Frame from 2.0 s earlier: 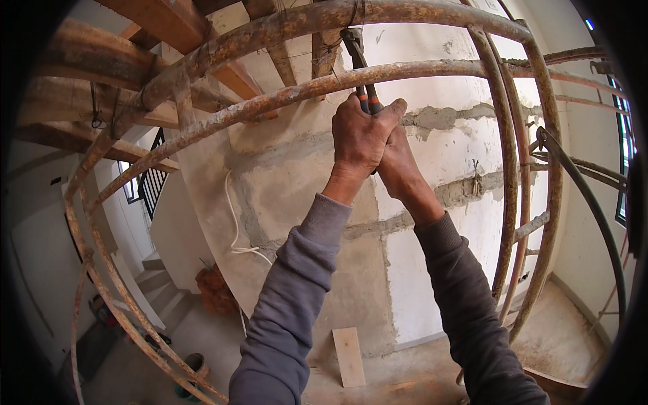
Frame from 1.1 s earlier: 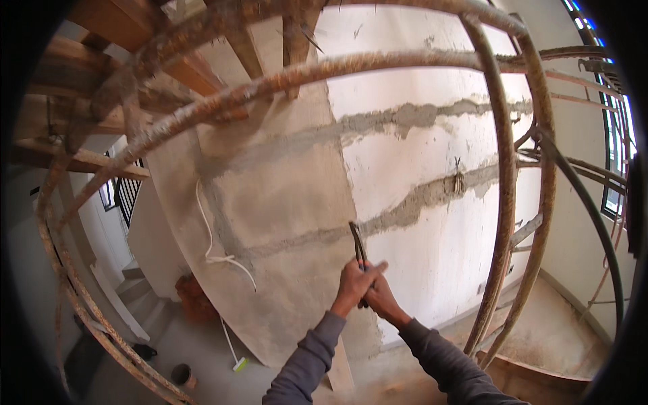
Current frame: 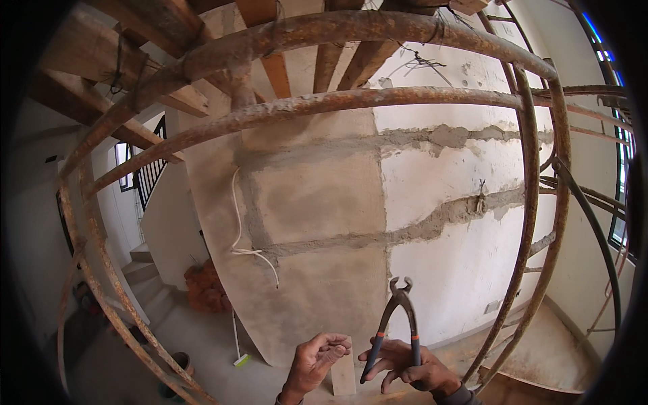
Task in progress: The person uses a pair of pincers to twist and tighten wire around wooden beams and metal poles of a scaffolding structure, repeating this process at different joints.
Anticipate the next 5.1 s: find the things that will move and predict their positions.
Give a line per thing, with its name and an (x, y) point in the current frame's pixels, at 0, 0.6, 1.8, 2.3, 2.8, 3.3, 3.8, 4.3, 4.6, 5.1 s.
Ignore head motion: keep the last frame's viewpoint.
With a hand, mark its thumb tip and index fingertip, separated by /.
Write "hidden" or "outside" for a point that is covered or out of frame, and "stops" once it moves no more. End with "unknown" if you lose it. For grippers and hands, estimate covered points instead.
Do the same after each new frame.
steel pincers with blue and orange handles: (398, 329) (306, 248) (205, 149) (204, 151) (202, 153) (203, 160) (211, 158) (214, 150) stops
left hand: (343, 348)/(344, 340) (244, 345)/(248, 340) (188, 161)/(205, 168) (188, 155)/(203, 155) (192, 120)/(240, 137) (207, 133)/(236, 148) (206, 140)/(241, 139) (202, 142)/(244, 132) (207, 130)/(245, 142) (212, 124)/(229, 149)
right hand: (401, 379)/(374, 344) (337, 355)/(283, 278) (221, 201)/(196, 188) (236, 166)/(186, 181) (244, 174)/(171, 187) (236, 197)/(178, 193) (226, 206)/(196, 192) (227, 205)/(201, 194) (233, 195)/(208, 194) (234, 164)/(194, 186)

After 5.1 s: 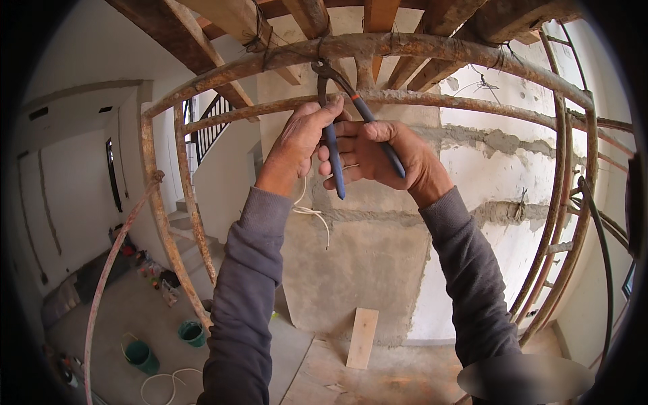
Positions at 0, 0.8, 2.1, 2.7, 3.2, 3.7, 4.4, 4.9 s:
steel pincers with blue and orange handles: (344, 111) (342, 114) (353, 114) (362, 102) (371, 99) (352, 105) (338, 120) (331, 118)
left hand: (339, 95)/(346, 115) (337, 96)/(366, 109) (362, 83)/(367, 118) (377, 81)/(397, 92) (389, 82)/(404, 99) (377, 96)/(373, 106) (355, 110)/(359, 129) (337, 108)/(352, 129)
right hand: (371, 126)/(326, 135) (360, 145)/(334, 134) (353, 148)/(354, 157) (377, 138)/(383, 148) (387, 129)/(394, 143) (357, 142)/(377, 132) (370, 139)/(330, 144) (349, 150)/(311, 149)

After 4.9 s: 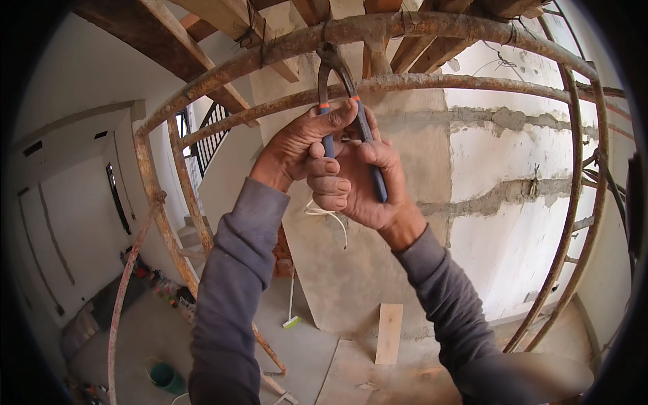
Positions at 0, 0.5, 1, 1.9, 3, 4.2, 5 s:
steel pincers with blue and orange handles: (343, 111) (367, 104) (392, 76) (356, 110) (360, 106) (356, 107) (365, 103)
left hand: (348, 99)/(365, 122) (360, 85)/(394, 100) (397, 47)/(417, 66) (332, 95)/(383, 98) (350, 109)/(399, 107) (352, 114)/(388, 121) (389, 108)/(398, 131)
right hand: (369, 146)/(326, 149) (383, 154)/(381, 149) (428, 118)/(430, 112) (389, 130)/(342, 145) (407, 149)/(364, 155) (399, 147)/(363, 159) (404, 163)/(367, 143)

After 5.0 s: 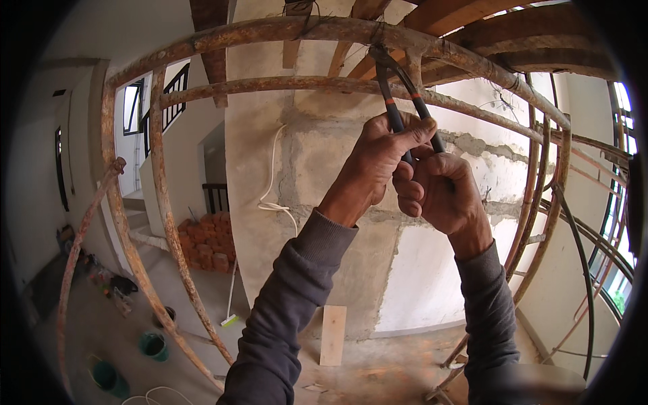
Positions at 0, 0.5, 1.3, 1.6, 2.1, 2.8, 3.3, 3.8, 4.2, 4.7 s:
steel pincers with blue and orange handles: (406, 105) (404, 106) (410, 102) (409, 102) (402, 106) (392, 110) (398, 108) (386, 109) (384, 112) (403, 107)
left hand: (430, 117)/(423, 138) (412, 112)/(422, 130) (395, 78)/(441, 89) (409, 80)/(431, 101) (425, 90)/(426, 114) (409, 95)/(421, 121) (407, 84)/(428, 108) (405, 103)/(410, 124) (405, 106)/(404, 128) (438, 94)/(423, 129)
right hand: (434, 167)/(397, 142) (429, 159)/(404, 148) (438, 118)/(408, 119) (429, 140)/(406, 138) (418, 154)/(396, 143) (407, 172)/(366, 137) (422, 160)/(381, 135) (395, 170)/(376, 136) (388, 168)/(369, 139) (416, 174)/(408, 159)

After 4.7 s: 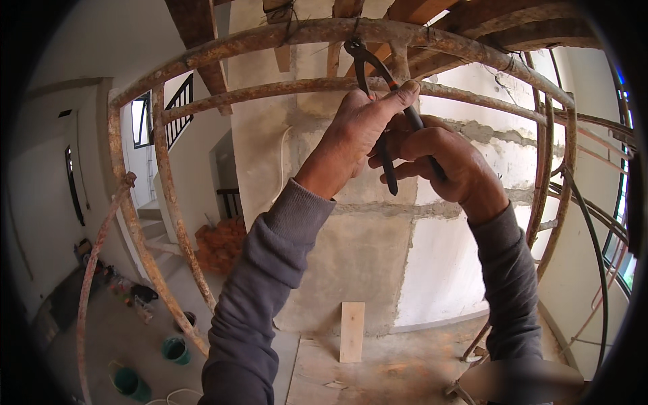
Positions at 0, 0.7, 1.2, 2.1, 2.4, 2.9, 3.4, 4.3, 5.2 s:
steel pincers with blue and orange handles: (387, 101) (390, 100) (397, 92) (368, 276) (386, 365) hidden hidden hidden hidden
left hand: (419, 84)/(411, 121) (416, 91)/(411, 109) (399, 114)/(390, 130) (241, 181)/(249, 166) (262, 221)/(266, 215) (381, 152)/(374, 145) (425, 38)/(411, 39) (415, 33)/(408, 30) (417, 32)/(402, 34)
right hand: (407, 167)/(396, 153) (405, 152)/(403, 143) (424, 105)/(403, 128) (387, 319)/(361, 308) (393, 384)/(381, 381) outside outside outside outside/(439, 404)

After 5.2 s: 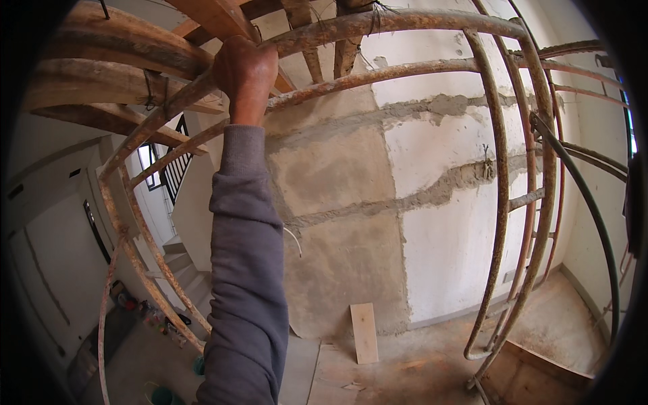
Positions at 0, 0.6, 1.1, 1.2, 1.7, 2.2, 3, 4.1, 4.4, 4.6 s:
left hand: (263, 48)/(255, 57) (275, 149)/(280, 146) (256, 104)/(260, 99) (255, 91)/(259, 86) (244, 70)/(261, 61) (245, 70)/(254, 76) (251, 63)/(256, 66) unknown

